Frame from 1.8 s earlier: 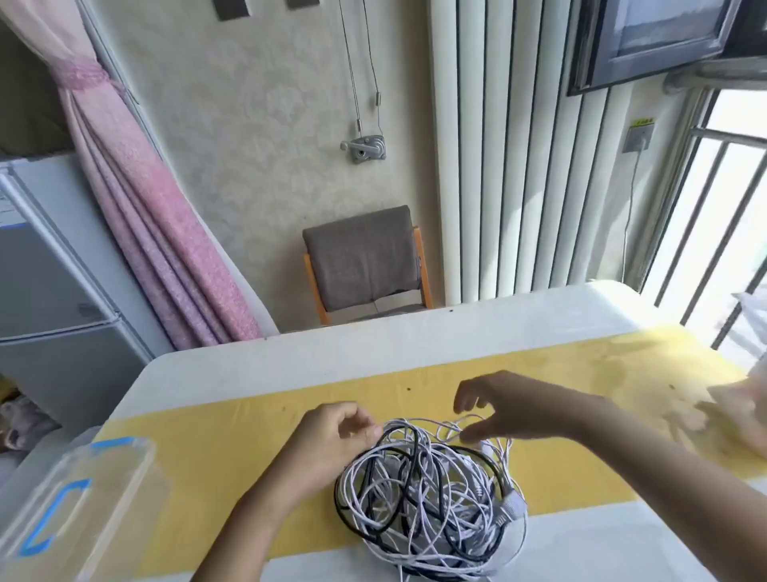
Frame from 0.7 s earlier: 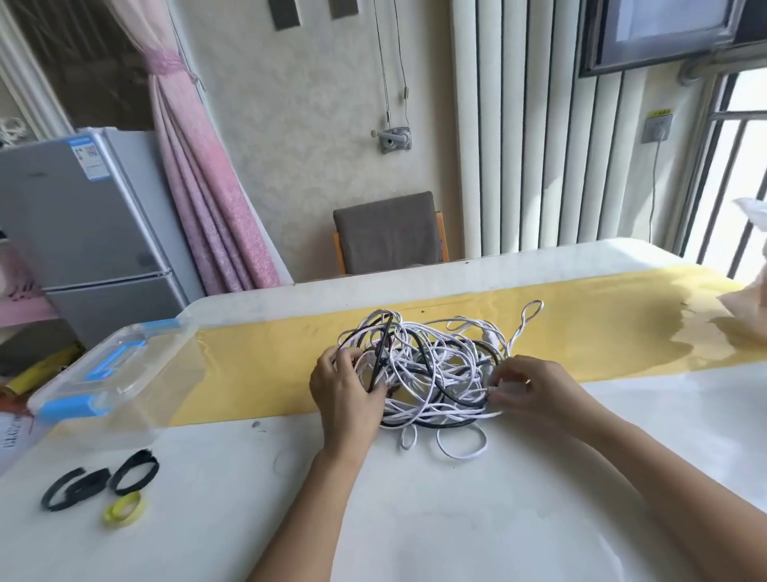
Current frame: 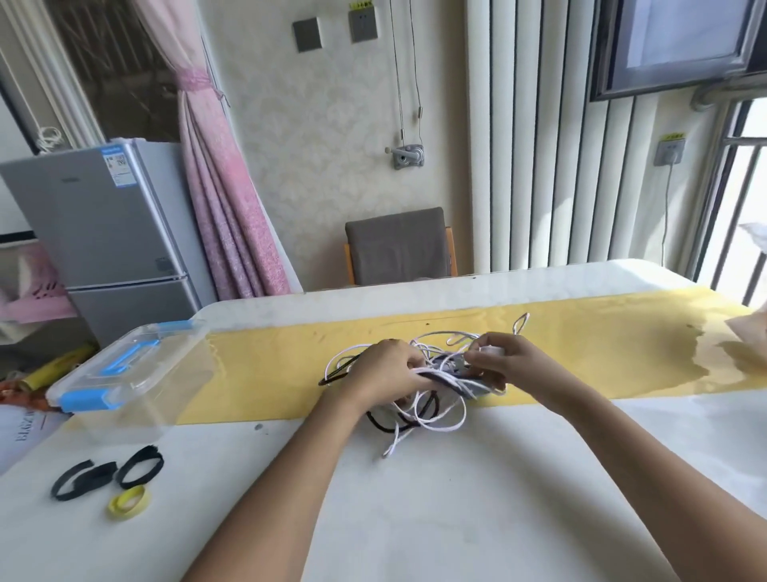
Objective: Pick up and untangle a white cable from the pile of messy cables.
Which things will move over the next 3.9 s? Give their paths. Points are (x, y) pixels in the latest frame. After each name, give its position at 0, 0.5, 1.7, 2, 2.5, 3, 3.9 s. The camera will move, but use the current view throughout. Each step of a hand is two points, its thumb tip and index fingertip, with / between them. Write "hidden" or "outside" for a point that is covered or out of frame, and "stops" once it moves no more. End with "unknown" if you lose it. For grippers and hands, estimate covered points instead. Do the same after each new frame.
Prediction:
tangled bundle of black and white cables: (429, 384) (412, 381) (402, 377) (397, 374) (399, 375) (414, 374) (419, 389)
white power cable: hidden (447, 298) (415, 335) (419, 331) (439, 314) (411, 304) (556, 324)
left hand: (447, 383)/(416, 382) (422, 360)/(414, 334) (372, 355)/(377, 310) (347, 353)/(354, 312) (379, 381)/(385, 352) (415, 353)/(418, 367) (398, 358)/(376, 385)
right hand: (464, 359)/(472, 365) (426, 304)/(433, 291) (400, 342)/(415, 333) (425, 326)/(424, 333) (448, 301)/(452, 317) (419, 276)/(414, 294) (596, 296)/(583, 292)

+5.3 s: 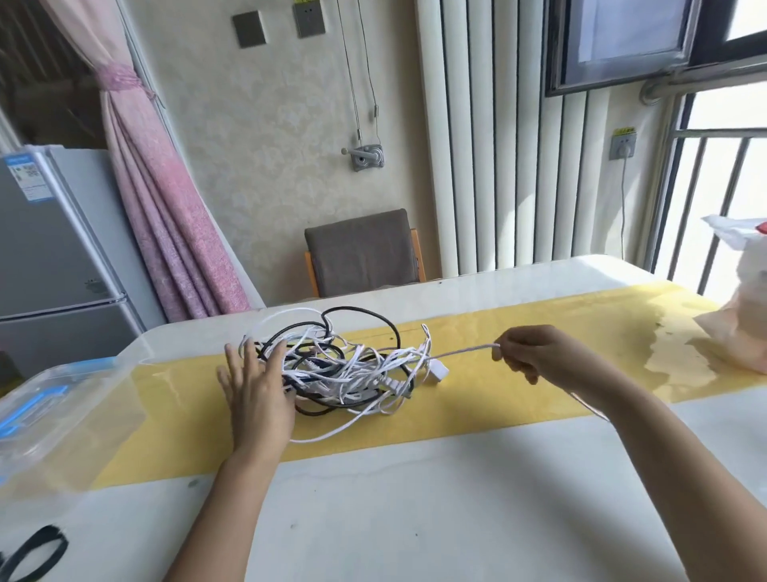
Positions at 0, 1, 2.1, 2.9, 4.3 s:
tangled bundle of black and white cables: (345, 370) (328, 378) (307, 396) (353, 384) (333, 391)
white power cable: (494, 347) (463, 340) (623, 475) (536, 430) (677, 435)
left hand: (283, 402)/(284, 344) (286, 320)/(285, 341) (371, 410)/(402, 424) (321, 370)/(303, 359) (404, 410)/(402, 409)
right hand: (508, 359)/(495, 374) (487, 334)/(480, 352) (432, 391)/(403, 389) (475, 345)/(465, 367) (417, 416)/(434, 423)

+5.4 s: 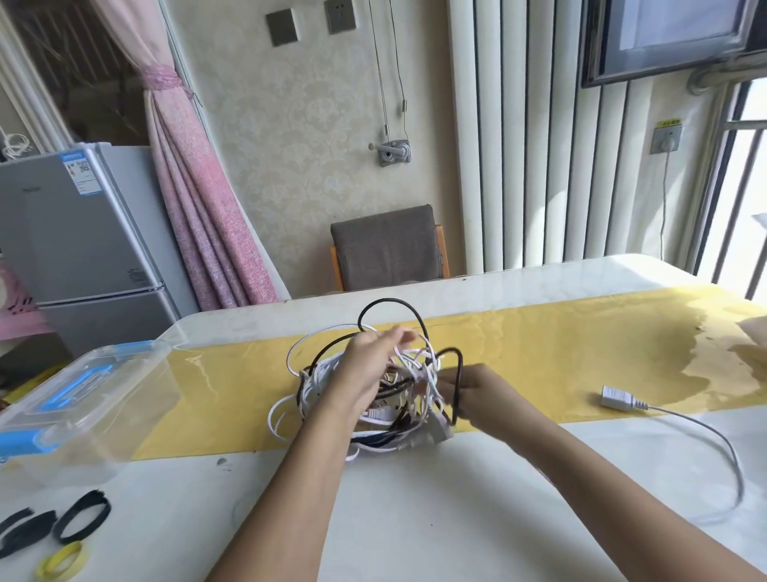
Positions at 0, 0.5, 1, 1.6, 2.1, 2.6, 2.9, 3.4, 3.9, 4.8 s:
tangled bundle of black and white cables: (378, 390) (398, 387) (401, 402) (403, 402) (393, 354) (386, 376) (362, 373) (370, 378) (380, 374) (387, 392)
white power cable: (725, 444) (579, 478) (583, 488) (587, 491) (620, 486) (686, 419) (683, 416) (668, 412) (648, 413) (607, 439)
left hand: (398, 325)/(411, 334) (358, 364)/(373, 351) (436, 338)/(403, 335) (408, 334)/(399, 331) (328, 351)/(328, 337) (316, 381)/(292, 407) (449, 362)/(441, 363) (450, 395)/(451, 387) (419, 366)/(388, 354) (348, 312)/(351, 346)
right hand: (438, 378)/(444, 402) (476, 348)/(462, 357) (466, 390)/(462, 411) (453, 393)/(496, 410) (537, 328)/(530, 335) (495, 370)/(498, 385) (481, 388)/(488, 408) (466, 399)/(487, 415) (470, 369)/(468, 387) (534, 408)/(531, 406)

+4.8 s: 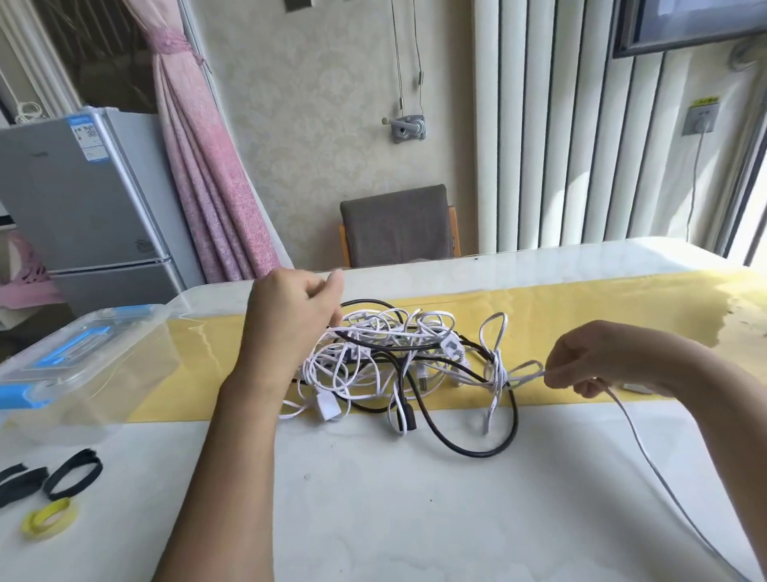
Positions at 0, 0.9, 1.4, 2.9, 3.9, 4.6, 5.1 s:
tangled bundle of black and white cables: (389, 360) (411, 335) (419, 343) (422, 334) (385, 363) (395, 351) (388, 360)
white power cable: (629, 420) (707, 390) (717, 394) (584, 411) (673, 400) (682, 365) (697, 368)
left hand: (350, 272)/(353, 309) (420, 266)/(417, 279) (366, 352)/(372, 343) (442, 297)/(435, 299) (475, 336)/(451, 354) (383, 297)/(380, 305) (434, 347)/(439, 342)
right hand: (548, 385)/(545, 382) (495, 344)/(478, 353) (500, 351)/(503, 371) (463, 356)/(476, 370) (509, 389)/(507, 397) (531, 291)/(526, 293) (514, 401)/(527, 402)

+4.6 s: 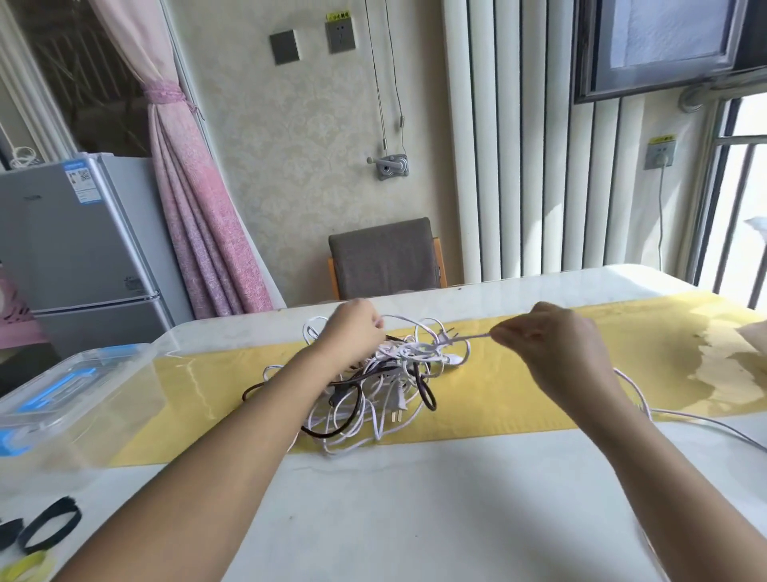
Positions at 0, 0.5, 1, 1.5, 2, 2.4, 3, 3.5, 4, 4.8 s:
tangled bundle of black and white cables: (378, 384) (370, 393) (354, 396) (358, 394) (375, 360) (358, 380) (338, 383) (365, 361) (358, 387) (331, 394)
white power cable: (635, 390) (651, 393) (633, 404) (636, 402) (603, 359) (601, 425) (627, 407) (658, 422) (646, 412) (604, 422)
left hand: (366, 330)/(363, 338) (416, 378)/(421, 373) (420, 377)/(415, 365) (433, 425)/(412, 376) (298, 320)/(292, 306) (292, 359)/(296, 355) (477, 445)/(470, 422) (369, 331)/(353, 315) (403, 372)/(410, 368) (417, 404)/(412, 385)
right hand: (503, 322)/(499, 324) (492, 430)/(505, 430) (421, 395)/(434, 402) (441, 397)/(450, 411) (617, 271)/(607, 281) (594, 354)/(563, 359) (478, 439)/(485, 450) (609, 265)/(594, 283) (477, 369)/(452, 379) (431, 400)/(444, 420)

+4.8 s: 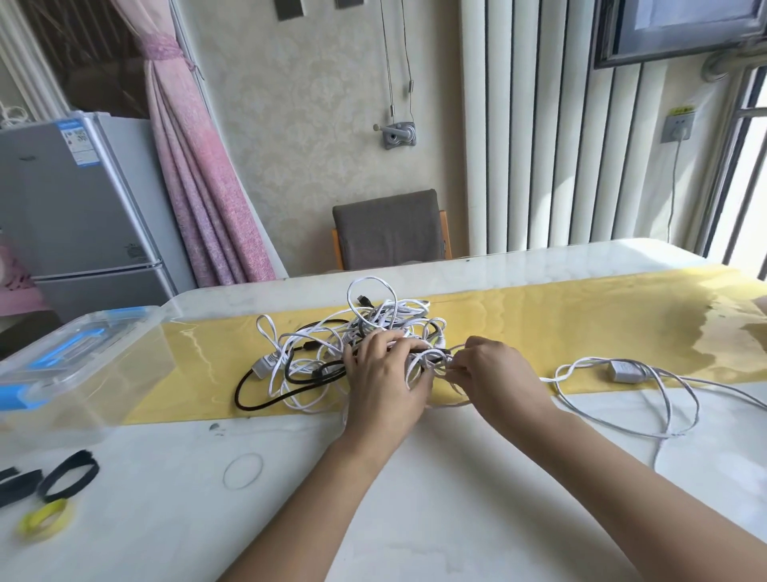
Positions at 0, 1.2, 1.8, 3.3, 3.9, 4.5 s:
tangled bundle of black and white cables: (348, 354) (379, 364) (363, 362) (356, 364) (443, 375) (418, 376)
white power cable: (623, 384) (665, 385) (627, 390) (629, 389) (611, 414) (642, 383)
left hand: (432, 367)/(425, 349) (407, 369)/(412, 339) (420, 366)/(410, 331) (412, 341)/(420, 334) (456, 363)/(419, 371) (482, 401)/(466, 353)
right hand: (445, 364)/(458, 383) (474, 377)/(448, 390) (469, 371)/(467, 373) (452, 332)/(455, 336) (510, 306)/(496, 309) (471, 361)/(479, 341)

